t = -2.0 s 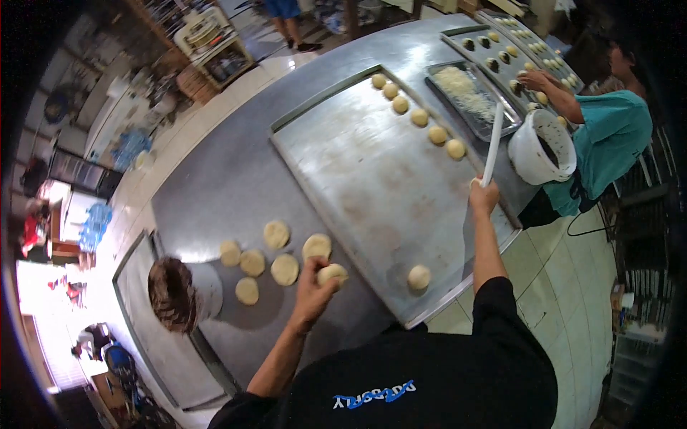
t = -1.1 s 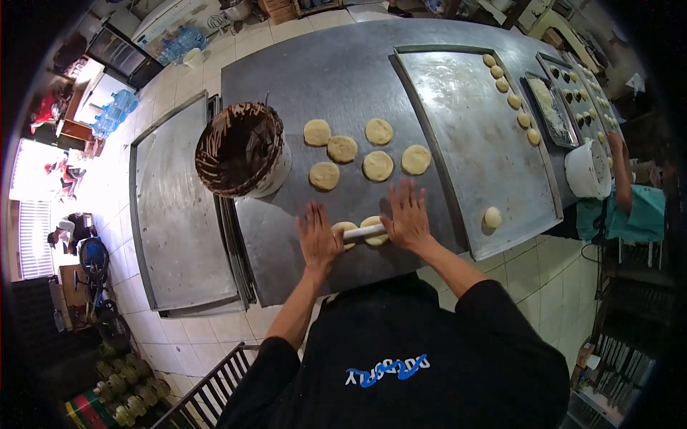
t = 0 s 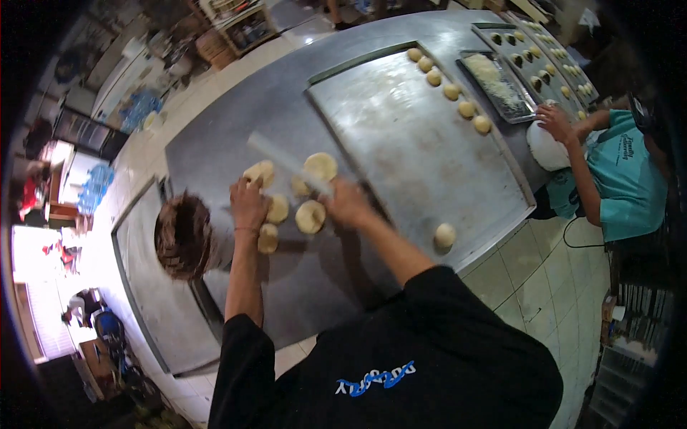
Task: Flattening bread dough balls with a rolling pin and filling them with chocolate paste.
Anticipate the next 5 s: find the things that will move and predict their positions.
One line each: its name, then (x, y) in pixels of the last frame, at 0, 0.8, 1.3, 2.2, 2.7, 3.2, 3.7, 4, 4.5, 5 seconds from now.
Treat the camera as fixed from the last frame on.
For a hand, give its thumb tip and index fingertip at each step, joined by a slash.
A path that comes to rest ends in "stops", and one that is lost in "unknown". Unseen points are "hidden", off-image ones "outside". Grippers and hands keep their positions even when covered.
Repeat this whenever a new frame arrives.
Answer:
white rolling pin: (291, 165) (503, 107) (345, 214) (312, 215) (297, 264) (312, 249) (307, 227) (334, 207) (470, 135) (438, 62)
pale dough piece: (466, 108) (389, 195) (328, 255) (297, 279) (302, 277) (302, 277) (299, 272) (261, 278) (255, 275) (250, 271)
pale dough piece: (482, 124) (483, 128) (343, 259) (324, 255) (338, 265) (338, 265) (335, 258) (355, 256) (358, 238) (358, 238)
pale dough piece: (434, 77) (434, 77) (434, 77) (434, 77) (434, 77) (434, 77) (434, 77) (434, 77) (434, 77) (375, 169)
pale dough piece: (451, 91) (451, 91) (451, 91) (451, 91) (451, 91) (451, 91) (451, 91) (451, 91) (451, 91) (420, 143)
left hand: (266, 199)/(263, 184) (399, 199)/(388, 188) outside (295, 285)/(286, 276) (281, 280)/(264, 258) (282, 234)/(254, 220) (290, 275)/(276, 265) (266, 286)/(257, 277) (387, 116)/(384, 107) (383, 179)/(372, 165)
right hand: (321, 202)/(328, 193) (481, 125)/(494, 128) (354, 253)/(357, 242) (323, 251)/(331, 245) (339, 273)/(337, 256) (323, 210)/(331, 180) (337, 258)/(343, 245) (347, 264)/(356, 254) (460, 169)/(459, 169) (448, 89)/(455, 85)

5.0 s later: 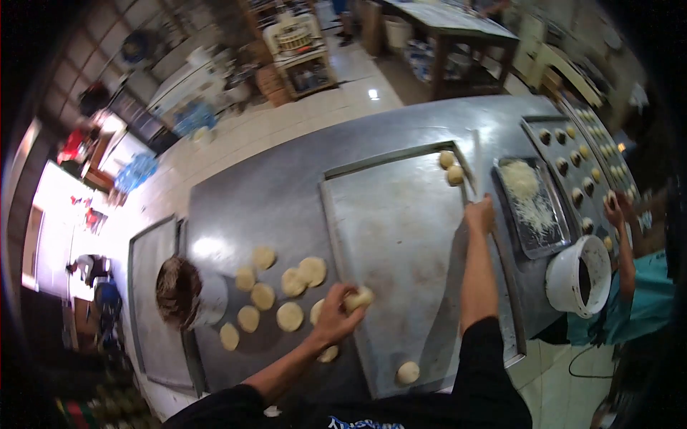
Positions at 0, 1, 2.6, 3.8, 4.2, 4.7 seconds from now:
white rolling pin: (476, 172) (322, 359) (276, 335) (466, 141) (304, 348) (285, 355)
pale dough piece: (359, 299) (275, 361) (265, 382) (271, 336) stops
pale dough piece: (425, 272) (314, 362) (312, 367) (297, 220) stops
pale dough piece: (447, 160) (447, 160) (447, 160) (347, 299) (269, 377) (263, 379)
left hand: (366, 308)/(360, 291) (272, 364)/(271, 351) (264, 384)/(264, 374) (355, 290)/(348, 272) (263, 386)/(257, 369) (256, 366)/(246, 351)
right hand: (478, 206)/(488, 201) (305, 370)/(310, 370) (295, 370)/(307, 359) (456, 170)/(461, 170) (320, 377)/(326, 369) (304, 375)/(313, 367)

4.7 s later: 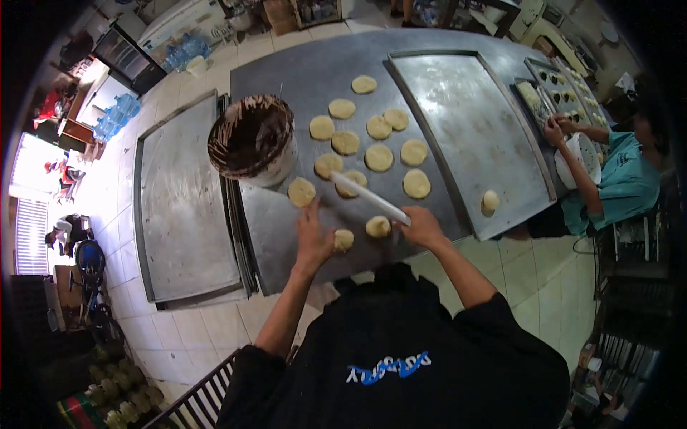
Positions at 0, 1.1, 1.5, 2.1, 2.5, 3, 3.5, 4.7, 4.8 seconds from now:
white rolling pin: (372, 199) (386, 211) (398, 193) (418, 163) stops
metal spoon: (281, 89) (281, 89) (281, 88) (280, 86) (279, 85) (307, 105) (322, 166) (268, 155) (258, 158)
pale dough piece: (342, 240) (342, 241) (327, 255) (215, 213) (232, 228) (233, 229) (254, 248) (241, 232) (237, 232)
left hand: (333, 226)/(323, 205) (318, 261)/(307, 249) (307, 255)/(308, 249) (190, 211)/(208, 199) (213, 216)/(228, 213) (214, 221)/(228, 215) (236, 238)/(245, 231) (222, 226)/(235, 220) (220, 223)/(232, 219)
right hand: (391, 224)/(397, 215) (414, 242)/(413, 227) (390, 131)/(392, 116) (269, 112)/(274, 110) (315, 67)/(307, 73) (330, 113)/(324, 113) (344, 167)/(335, 165) (289, 138)/(285, 147) (284, 143)/(279, 152)

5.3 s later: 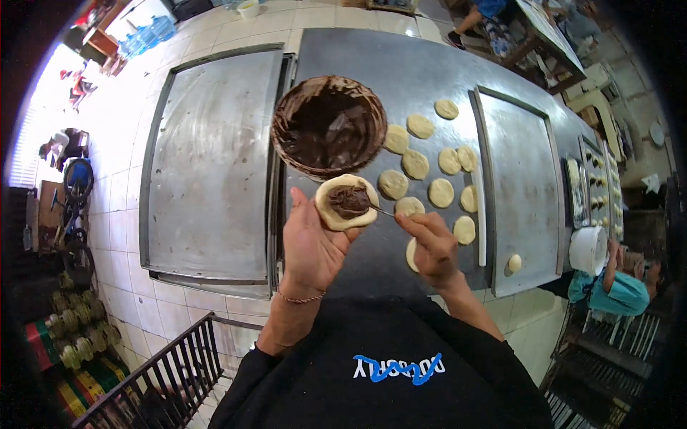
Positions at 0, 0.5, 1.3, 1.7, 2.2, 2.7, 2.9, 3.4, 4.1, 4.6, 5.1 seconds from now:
metal spoon: (375, 208) (438, 179) (363, 155) (347, 163) (382, 214) (474, 160) (400, 134) (361, 156) (326, 154) (327, 152) (356, 187)
pale dough piece: (356, 203) (356, 203) (292, 226) (291, 235) (360, 215) (358, 198) (353, 204) stops
pale dough piece: (347, 203) (344, 243) stops
pale dough piece: (393, 184) (393, 184) (393, 184) (393, 184) (393, 184) (393, 184) (393, 185) (325, 227) (278, 224) (271, 231) (319, 192)
left hand: (290, 190)/(345, 182) (339, 212)/(322, 207) (285, 222)/(300, 217) (292, 229)/(295, 224) (317, 202)/(352, 196) (371, 199)/(362, 191) (393, 187)/(382, 172) (327, 225)/(343, 230) (267, 218)/(282, 210) (255, 225)/(272, 217) (260, 191)/(315, 170)
right hand: (422, 231)/(408, 215) (473, 203)/(462, 189) (387, 138)/(382, 146) (385, 164)/(370, 165) (429, 227)/(412, 219) (475, 192)/(468, 176) (427, 138)/(416, 130) (398, 141)/(389, 146) (367, 148)/(349, 151) (365, 151)/(348, 153) (407, 207)/(385, 194)

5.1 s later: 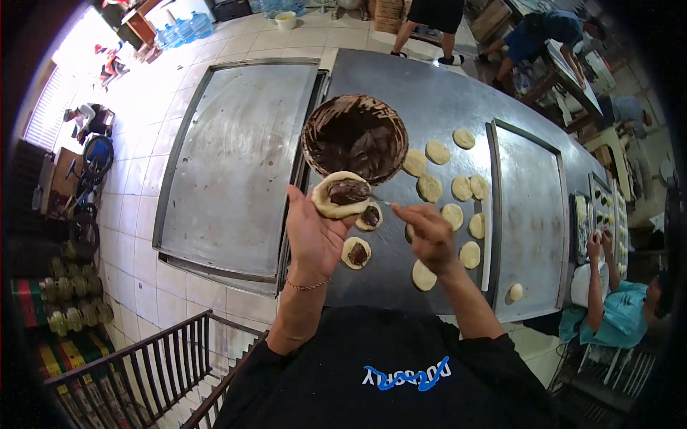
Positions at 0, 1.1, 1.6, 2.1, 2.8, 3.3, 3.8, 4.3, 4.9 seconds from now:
metal spoon: (375, 197) (487, 210) (376, 144) (372, 180) (376, 200) (529, 228) (492, 155) (440, 166) (367, 185)
pale dough piece: hidden (440, 239) (332, 235) (307, 222) (348, 203) (427, 232) (422, 230) stops
pale dough piece: (341, 194) (399, 195) stops
pale dough piece: (429, 188) (429, 188) (429, 188) (429, 188) (429, 188) (429, 188) (456, 216) (319, 250) (323, 197)
left hand: (287, 187)/(339, 176) (441, 230)/(442, 233) (316, 224)/(335, 226) (281, 216)/(304, 213) (298, 192)/(344, 180) (418, 203)/(413, 205) (460, 224)/(452, 218) (307, 241)/(325, 240) (287, 189)/(318, 183)
right hand: (419, 221)/(400, 206) (462, 237)/(474, 230) (415, 146)/(410, 144) (407, 178)/(393, 178) (409, 226)/(392, 211) (520, 258)/(523, 243) (504, 194)/(499, 177) (398, 173)/(397, 175) (401, 207)/(383, 192)

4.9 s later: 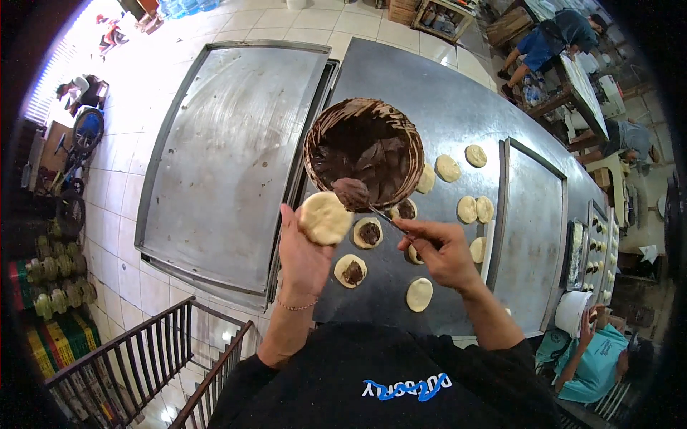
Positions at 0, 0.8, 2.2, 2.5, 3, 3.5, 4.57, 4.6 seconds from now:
metal spoon: (378, 211) (538, 281) (373, 206) (428, 218) (532, 264) (539, 214) (394, 207) (401, 211)
pale dough piece: (448, 168) (448, 168) (448, 168) (448, 168) (448, 168) (478, 234) (347, 207) (362, 209)
pale dough piece: (325, 218) (442, 207) stops
pale dough piece: (425, 179) (408, 169) (320, 210) (371, 218) (417, 175) stops
left hand: (285, 208)/(321, 201) (408, 160)/(395, 144) (284, 205)/(316, 194) (313, 203)/(375, 191) (417, 142)/(406, 149) (474, 243)/(466, 232) (302, 196)/(343, 184) (312, 196)/(361, 186)
right hand: (412, 241)/(395, 222) (527, 304)/(535, 292) (411, 237)/(392, 219) (468, 249)/(460, 233) (520, 293)/(528, 279) (529, 251)/(531, 234) (427, 237)/(413, 221) (434, 242)/(422, 226)

